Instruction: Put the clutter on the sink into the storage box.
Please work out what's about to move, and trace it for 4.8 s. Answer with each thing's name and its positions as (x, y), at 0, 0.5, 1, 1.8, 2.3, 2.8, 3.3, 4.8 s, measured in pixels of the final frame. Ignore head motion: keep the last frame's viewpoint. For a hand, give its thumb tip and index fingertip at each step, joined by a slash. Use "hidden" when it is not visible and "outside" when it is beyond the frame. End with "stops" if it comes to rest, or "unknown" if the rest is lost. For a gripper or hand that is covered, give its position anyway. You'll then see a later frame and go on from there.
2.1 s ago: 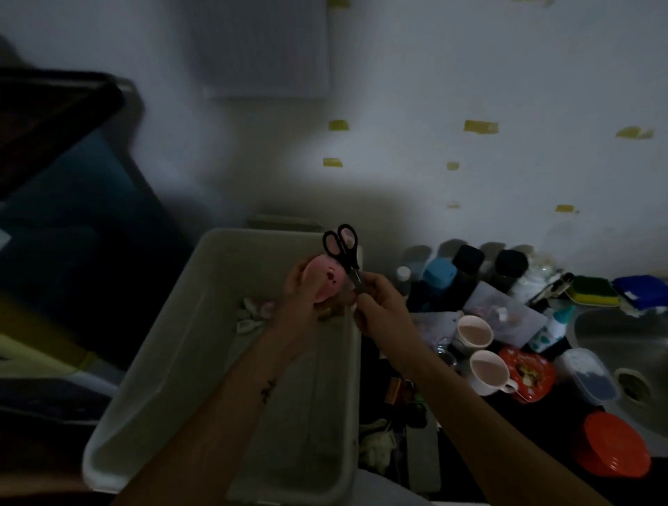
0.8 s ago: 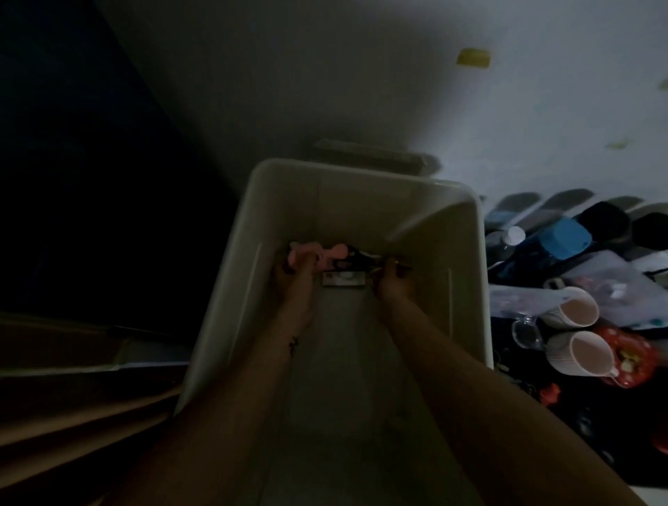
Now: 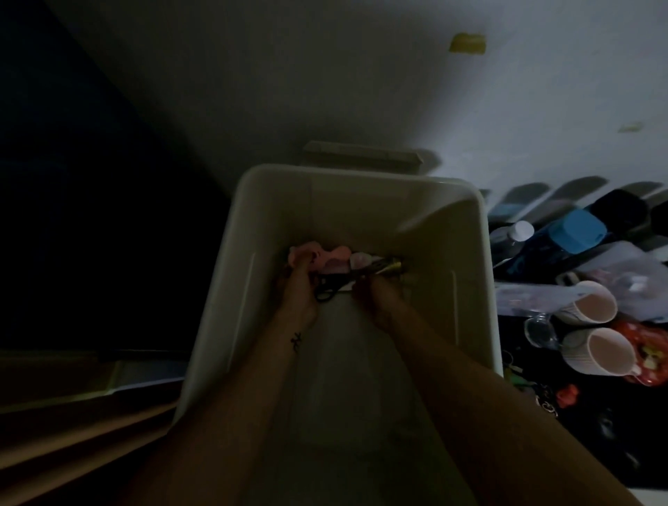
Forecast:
bunch of keychains with black straps and red charm: (558, 399) (558, 399) (558, 399) (558, 399) (558, 399) (558, 399) (558, 399) (590, 410)
left hand: (310, 257)/(312, 255) (316, 269)/(312, 266) (326, 289)/(330, 289) (376, 282)/(383, 275) (523, 274)/(541, 267) (607, 346)/(618, 338) (558, 425)/(569, 418) (574, 434)/(579, 416)
right hand: (357, 279)/(356, 274) (355, 289)/(348, 285) (361, 304)/(352, 301) (428, 293)/(412, 271) (619, 289)/(600, 266) (639, 357)/(610, 342) (594, 408)/(578, 397) (614, 427)/(621, 426)

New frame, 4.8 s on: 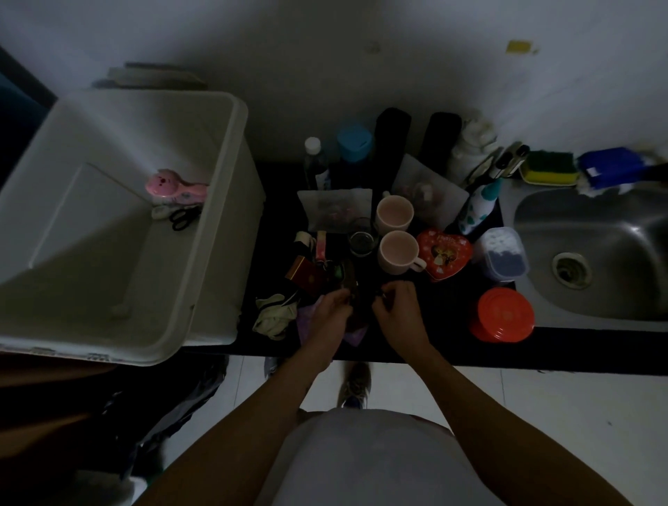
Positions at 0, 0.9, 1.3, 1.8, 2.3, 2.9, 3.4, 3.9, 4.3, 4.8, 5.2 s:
bunch of keychains with black straps and red charm: (371, 293) (390, 276) (389, 268) (354, 249) (250, 164) (135, 153) (149, 141) (166, 146) (166, 140) (160, 167) (181, 200)
gray phone case: hidden (368, 301) (367, 296) (369, 284) stops
left hand: (348, 308)/(352, 293) (362, 290)/(364, 278) (360, 274)/(366, 271) (336, 226)/(348, 223) (230, 148)/(236, 133) (129, 147)/(140, 137) (158, 170)/(157, 165) (169, 148)/(184, 148) (179, 135)/(198, 143) (183, 177)/(190, 177) (203, 187)/(212, 189)
right hand: (377, 300)/(382, 298) (412, 272)/(405, 269) (406, 270)/(407, 263) (377, 242)/(381, 240) (284, 168)/(277, 146) (162, 146)/(147, 157) (173, 128)/(162, 131) (192, 134)/(183, 141) (176, 149)/(184, 142) (169, 189)/(175, 179) (206, 205)/(219, 206)

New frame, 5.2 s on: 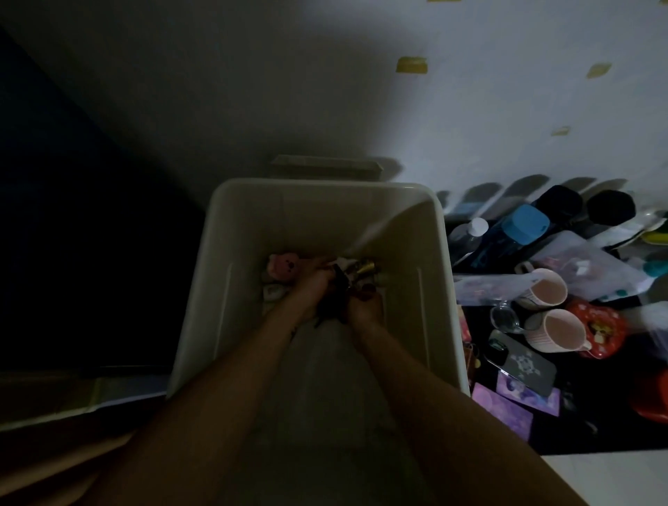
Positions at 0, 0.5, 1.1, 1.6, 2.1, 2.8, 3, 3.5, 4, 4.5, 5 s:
bunch of keychains with black straps and red charm: (336, 294) (337, 292) (349, 262) (338, 262) (340, 272) (343, 281) (351, 278) stops
left hand: (344, 271)/(342, 267) (336, 262)/(344, 263) (313, 232)/(336, 245) (297, 246)/(317, 251) (304, 250)/(301, 256) (320, 271)/(316, 272) (311, 300)/(319, 300) (312, 294)/(315, 295) (311, 303)/(314, 303) (331, 294)/(340, 289) (374, 287)/(384, 274)
right hand: (347, 290)/(353, 286) (338, 293)/(365, 294) (341, 268)/(343, 258) (333, 262)/(329, 254) (359, 270)/(352, 260) (334, 311)/(346, 309) (333, 320)/(340, 318) (327, 307)/(325, 296) (341, 314)/(348, 294) (337, 307)/(331, 290) (446, 298)/(442, 260)

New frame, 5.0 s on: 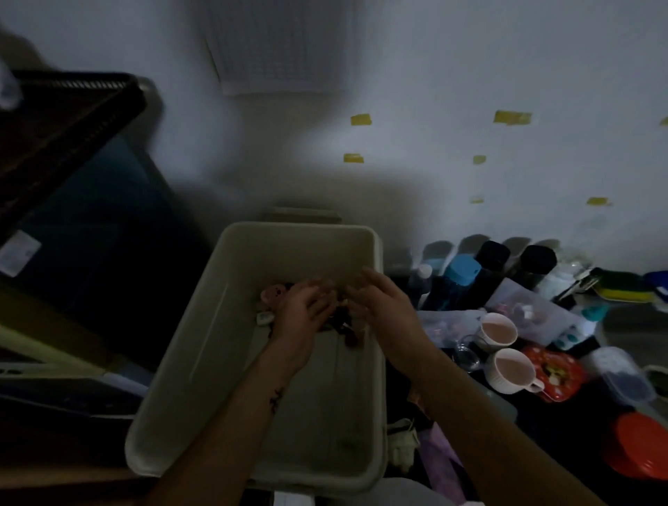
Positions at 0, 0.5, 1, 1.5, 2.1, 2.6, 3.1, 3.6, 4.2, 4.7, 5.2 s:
purple card: (443, 445) (443, 445) (443, 445) (443, 445) (441, 447) (438, 455) (441, 460) stops
purple illustrated card: (496, 438) (496, 438) (496, 438) (496, 438) (496, 438) (496, 438) (495, 432) (480, 437) (479, 443) (487, 458) (490, 462)
left hand: (317, 293)/(325, 283) (447, 299)/(457, 291) (479, 397)/(485, 391) (482, 453)/(488, 445) (459, 466)/(459, 460) (455, 471)/(448, 459) (449, 483)/(447, 464) (448, 484)/(449, 465) (445, 485)/(448, 467) (447, 487)/(451, 470) (448, 488)/(454, 471)
right hand: (358, 294)/(360, 271) (489, 316)/(484, 300) (516, 405)/(506, 393) (501, 448)/(486, 436) (456, 451)/(454, 434) (456, 451)/(450, 440) (484, 456)/(473, 435) (487, 483)/(468, 456) (483, 470)/(471, 441) outside/(481, 473) outside/(487, 487)

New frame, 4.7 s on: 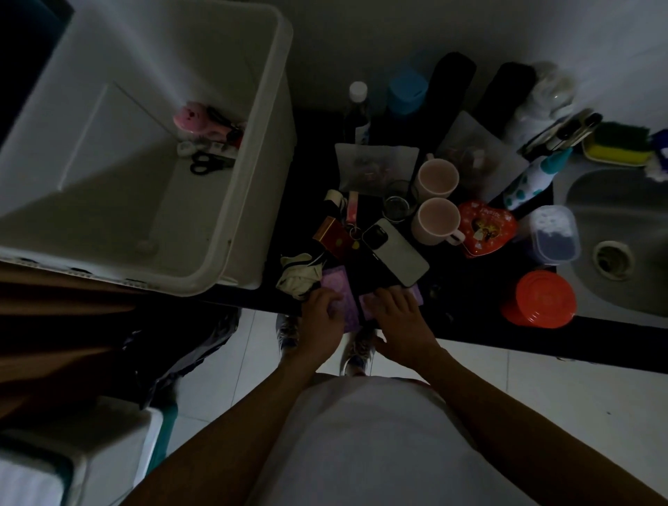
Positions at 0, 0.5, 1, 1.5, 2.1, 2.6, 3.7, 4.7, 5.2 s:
purple illustrated card: (390, 299) (393, 304) (344, 301) (335, 292) (337, 291) (335, 299) (353, 289) (353, 292) (304, 262)
left hand: (333, 313)/(341, 302) (333, 314)/(343, 302) (327, 301)/(334, 289) (333, 299)/(333, 288) (337, 305)/(345, 301) (341, 321)/(345, 323) (331, 299)/(338, 292) (346, 296)/(350, 299) (315, 275)/(321, 276)
right hand: (382, 354)/(374, 308) (379, 337)/(374, 318) (357, 281)/(354, 284) (346, 294)/(345, 287) (335, 299)/(347, 303) (342, 302)/(348, 270) (371, 293)/(372, 274) (373, 297)/(368, 290) (344, 262)/(336, 228)

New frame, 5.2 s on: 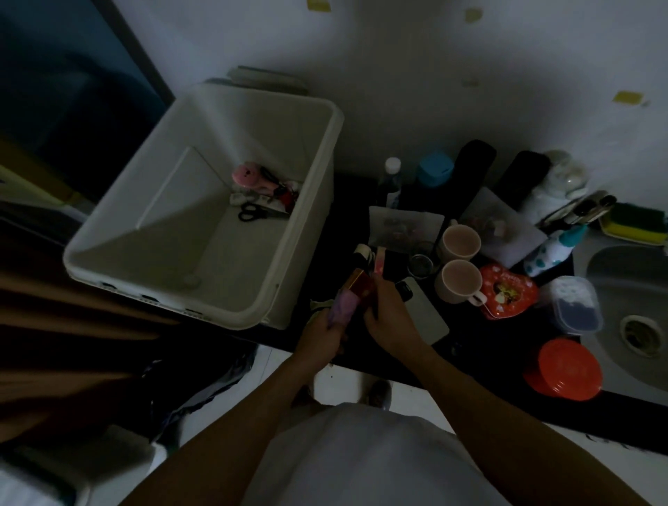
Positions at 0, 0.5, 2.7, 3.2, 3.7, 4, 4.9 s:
purple illustrated card: (343, 309) (331, 305) (224, 215) (246, 211) (253, 218) (256, 226) (255, 231)
small red box: (359, 285) (349, 290) (266, 212) (281, 229) (290, 230) (287, 227) (280, 224)
left hand: (343, 321)/(348, 323) (322, 301)/(336, 313) (220, 203)/(227, 222) (248, 207)/(248, 212) (242, 218)/(243, 204) (239, 243)/(241, 222) (231, 256)/(245, 234)
right hand: (370, 311)/(365, 279) (345, 301)/(348, 278) (266, 200)/(271, 205) (286, 226)/(307, 236) (291, 232)/(304, 239) (280, 231)/(300, 232) (259, 231)/(275, 242)

